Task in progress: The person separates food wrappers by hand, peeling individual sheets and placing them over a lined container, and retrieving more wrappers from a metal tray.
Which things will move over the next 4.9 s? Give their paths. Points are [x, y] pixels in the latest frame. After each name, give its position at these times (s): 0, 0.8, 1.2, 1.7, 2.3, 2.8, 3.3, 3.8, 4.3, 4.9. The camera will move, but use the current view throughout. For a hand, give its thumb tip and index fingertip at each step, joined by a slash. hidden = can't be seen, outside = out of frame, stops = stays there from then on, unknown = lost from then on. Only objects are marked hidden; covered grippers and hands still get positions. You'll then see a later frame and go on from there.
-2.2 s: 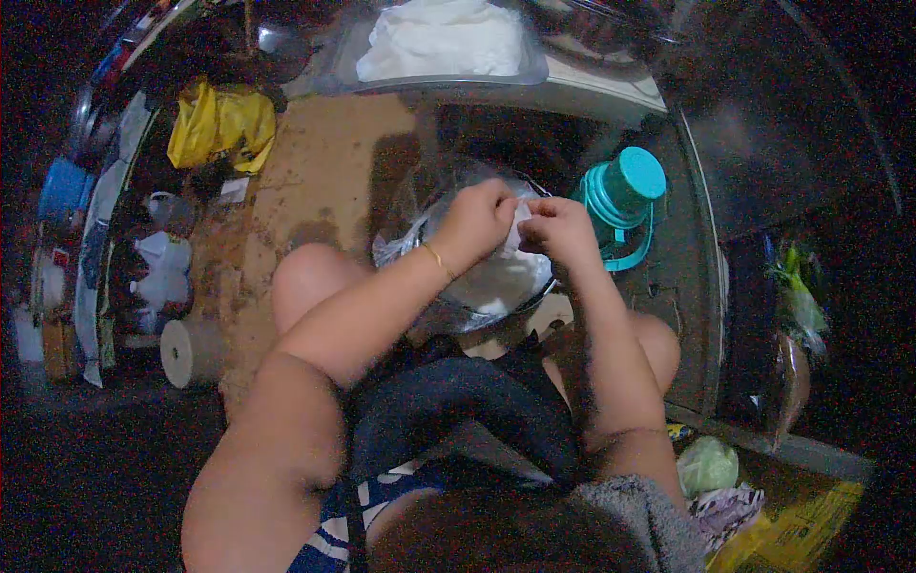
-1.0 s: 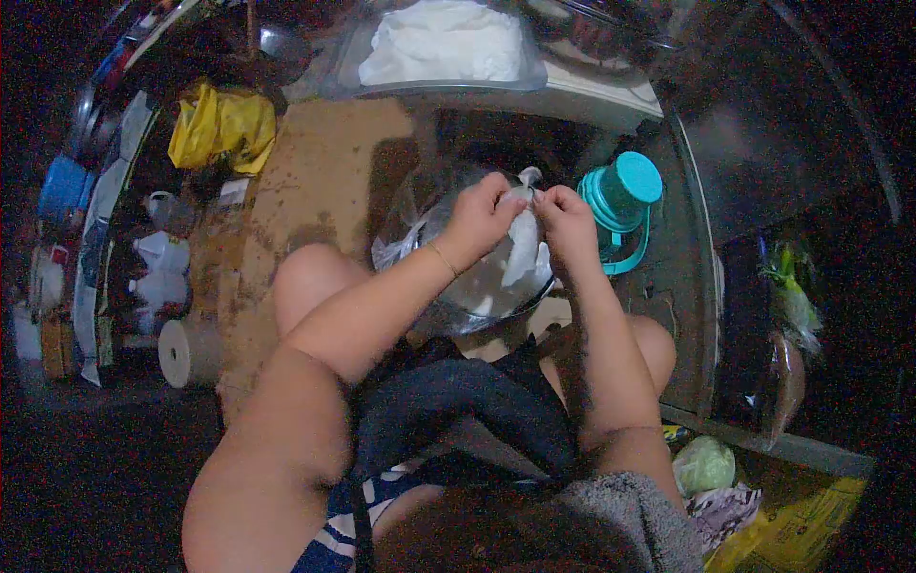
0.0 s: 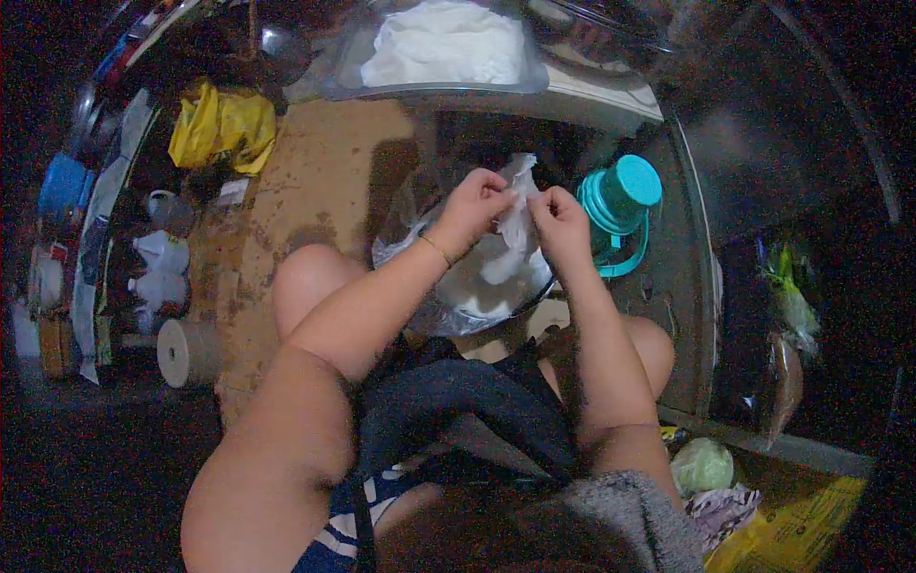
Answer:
white food wrapper sheets: [518, 215] [523, 213] [517, 218] [508, 227] [512, 208] [564, 210] [656, 215] [580, 237] [545, 243] [475, 203]
single white food wrapper: hidden hidden hidden hidden hidden [474, 174] [406, 171] [575, 32] [510, 43] hidden
left hand: [511, 194]/[499, 196] [518, 196]/[510, 198] [504, 191]/[500, 193] [501, 175]/[501, 184] [460, 165]/[453, 174] [421, 150]/[418, 160] [377, 117]/[372, 133] outside [558, 237]/[547, 216] [450, 141]/[434, 134]
right hand: [531, 200]/[535, 208] [538, 195]/[538, 202] [542, 199]/[540, 207] [532, 199]/[530, 208] [577, 188]/[577, 197] [626, 184]/[623, 191] [700, 202]/[689, 201] [613, 198]/[605, 198] [573, 208]/[564, 210] [508, 196]/[505, 191]

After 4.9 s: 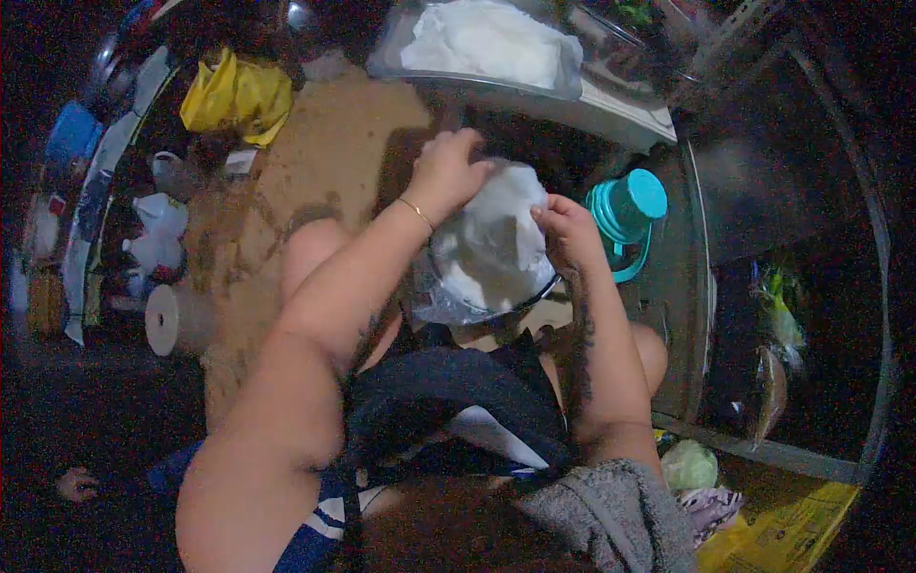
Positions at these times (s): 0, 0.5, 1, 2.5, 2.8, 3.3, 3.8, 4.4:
white food wrapper sheets: [505, 215] [508, 227] [484, 249] [503, 181] [500, 187] [497, 205] [509, 214] [510, 206]
left hand: [486, 157]/[470, 150] [510, 216]/[503, 191] [499, 195]/[497, 208] [491, 187]/[506, 198] [489, 188]/[507, 194] [482, 181]/[484, 198] [488, 187]/[486, 201] [494, 193]/[484, 193]
right hand: [535, 210]/[532, 205] [537, 203]/[529, 187] [514, 227]/[519, 196] [488, 216]/[507, 216] [500, 216]/[510, 215] [524, 215]/[519, 214] [534, 203]/[536, 215] [544, 197]/[547, 203]

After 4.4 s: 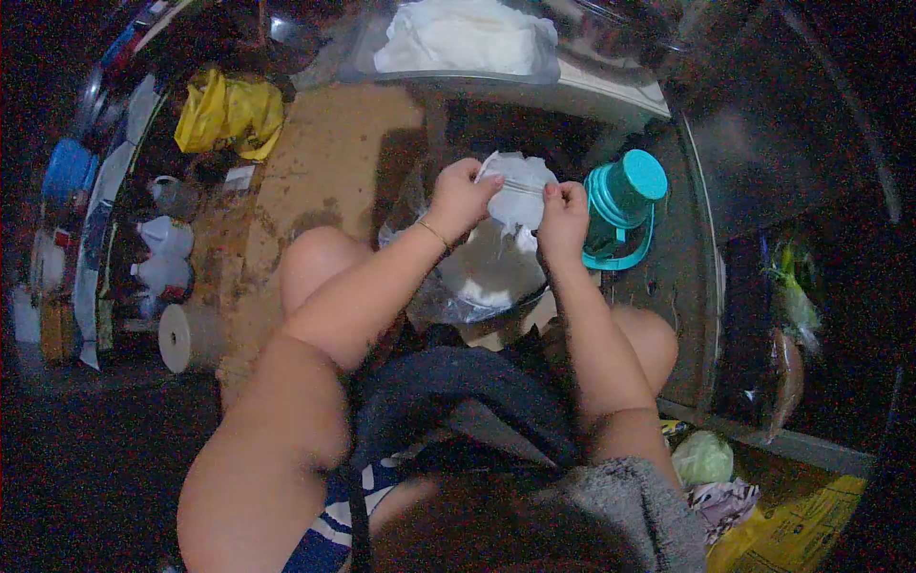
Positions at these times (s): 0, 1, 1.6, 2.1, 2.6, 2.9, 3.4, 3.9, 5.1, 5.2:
white food wrapper sheets: [517, 192] [502, 227] [510, 207] [505, 229] [509, 218] [507, 211] [488, 215] hidden [506, 208] [506, 215]
left hand: [502, 178]/[491, 179] [508, 182]/[499, 191] [494, 174]/[486, 180] [512, 191]/[501, 199] [488, 178]/[478, 185] [490, 176]/[483, 181] [479, 156]/[472, 162] [521, 269]/[544, 229] [503, 193]/[493, 183] [508, 193]/[498, 187]
right hand: [550, 185]/[553, 191] [519, 196]/[523, 198] [544, 185]/[544, 193] [520, 199]/[520, 203] [546, 193]/[545, 198] [542, 194]/[540, 199] [496, 240]/[498, 229] [521, 258]/[519, 242] [526, 203]/[529, 203] [520, 204]/[525, 207]

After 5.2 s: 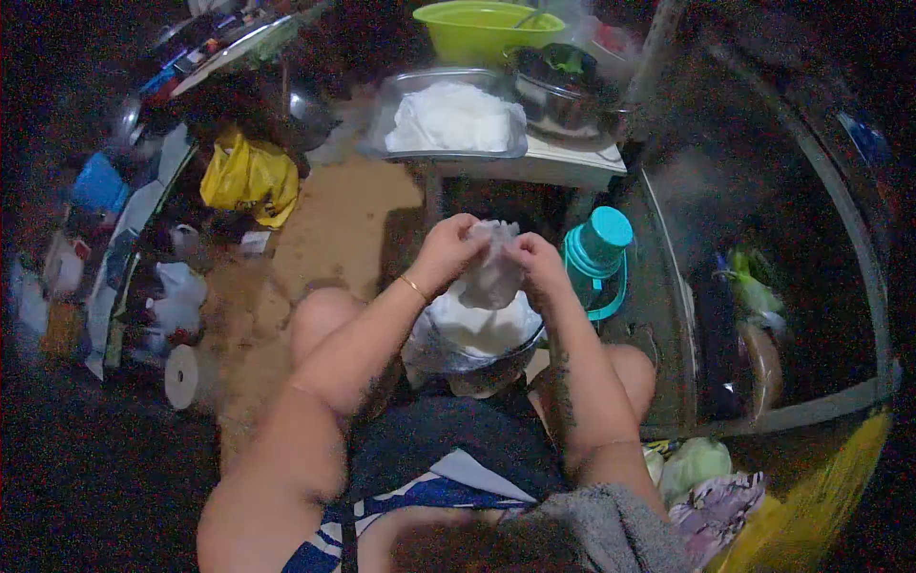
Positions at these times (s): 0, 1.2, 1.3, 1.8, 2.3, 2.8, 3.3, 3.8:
white food wrapper sheets: [491, 261] [514, 242] [512, 242] [513, 252] [504, 265] [504, 274] [503, 266] [506, 277]
left hand: [491, 238]/[482, 235] [493, 207]/[484, 213] [492, 202]/[483, 210] [510, 234]/[503, 234] [495, 222]/[487, 230] [509, 234]/[504, 238] [509, 249]/[503, 248] [516, 261]/[497, 252]
right hand: [504, 250]/[509, 253] [546, 236]/[545, 239] [549, 238]/[551, 237] [526, 245]/[523, 252] [530, 241]/[530, 249] [522, 248]/[523, 253] [522, 249]/[527, 249] [523, 255]/[527, 255]

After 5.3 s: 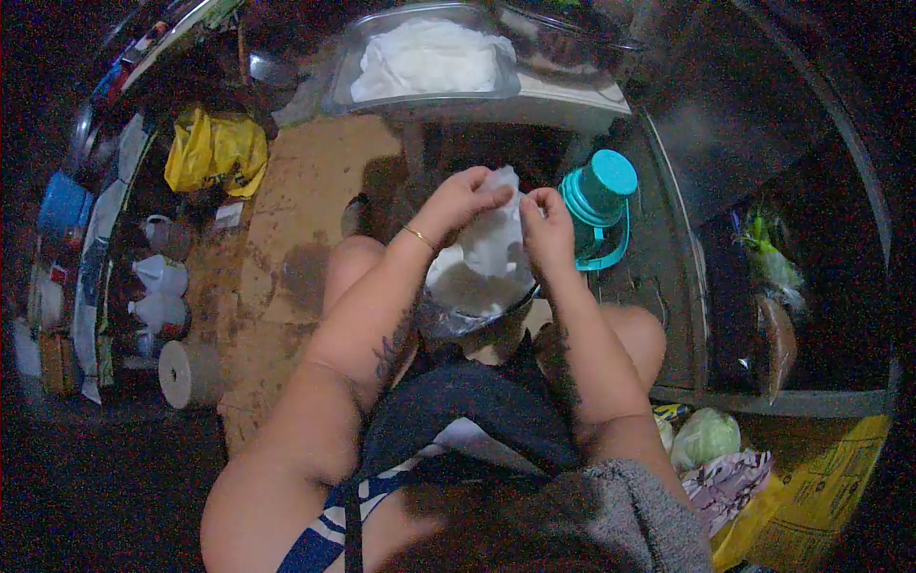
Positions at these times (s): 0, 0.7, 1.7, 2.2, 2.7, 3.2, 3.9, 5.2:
white food wrapper sheets: [495, 222] [502, 235] [504, 220] stops
left hand: [509, 202]/[496, 197] [485, 221]/[484, 202] [489, 204]/[489, 191] [495, 206]/[486, 199] [503, 224]/[501, 200] [496, 213]/[495, 194] [503, 226]/[495, 210] [506, 190]/[506, 194]
right hand: [524, 203]/[528, 202] [517, 246]/[530, 237] [530, 211]/[523, 195] [514, 226]/[512, 211] [536, 228]/[522, 202] [522, 235]/[531, 211] [520, 218]/[523, 205] [539, 195]/[542, 204]

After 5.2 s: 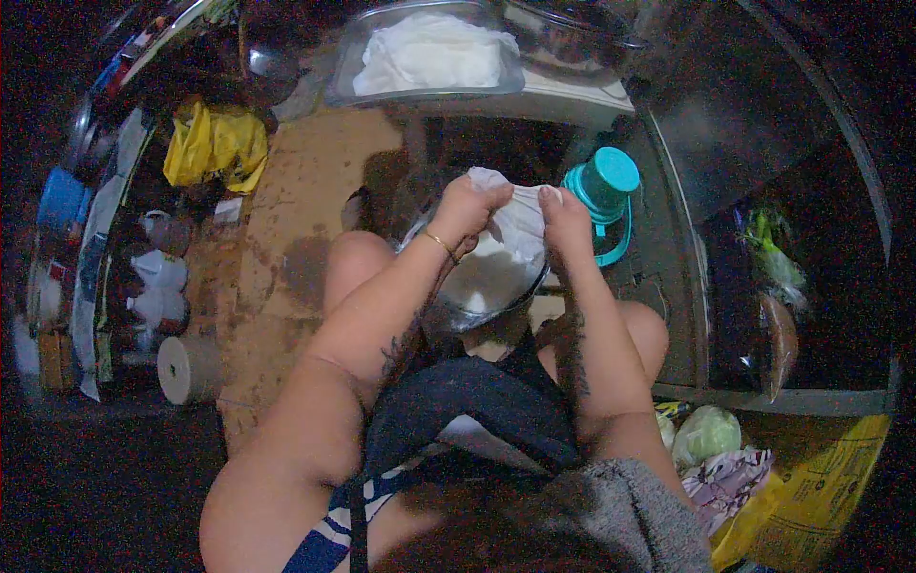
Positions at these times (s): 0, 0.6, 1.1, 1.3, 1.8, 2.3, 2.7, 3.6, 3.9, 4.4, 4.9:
white food wrapper sheets: [511, 215] [517, 208] [516, 218] [512, 207] [516, 220] [516, 219] [514, 224] [493, 193] [496, 193] [495, 203] [503, 229]
left hand: [510, 185]/[510, 189] [503, 180]/[499, 179] [508, 227]/[502, 215] [502, 229]/[502, 208] [483, 233]/[489, 211] [462, 217]/[476, 207] [489, 209]/[481, 204] [489, 210]/[492, 184] [486, 186]/[485, 175] [492, 181]/[484, 171] [486, 224]/[496, 205]
right hand: [543, 190]/[545, 200] [559, 190]/[557, 197] [534, 189]/[535, 192] [515, 238]/[521, 218] [537, 245]/[543, 231] [560, 243]/[554, 228] [544, 240]/[552, 232] [517, 209]/[523, 212] [531, 200]/[535, 205] [507, 226]/[514, 224] [512, 233]/[510, 225]

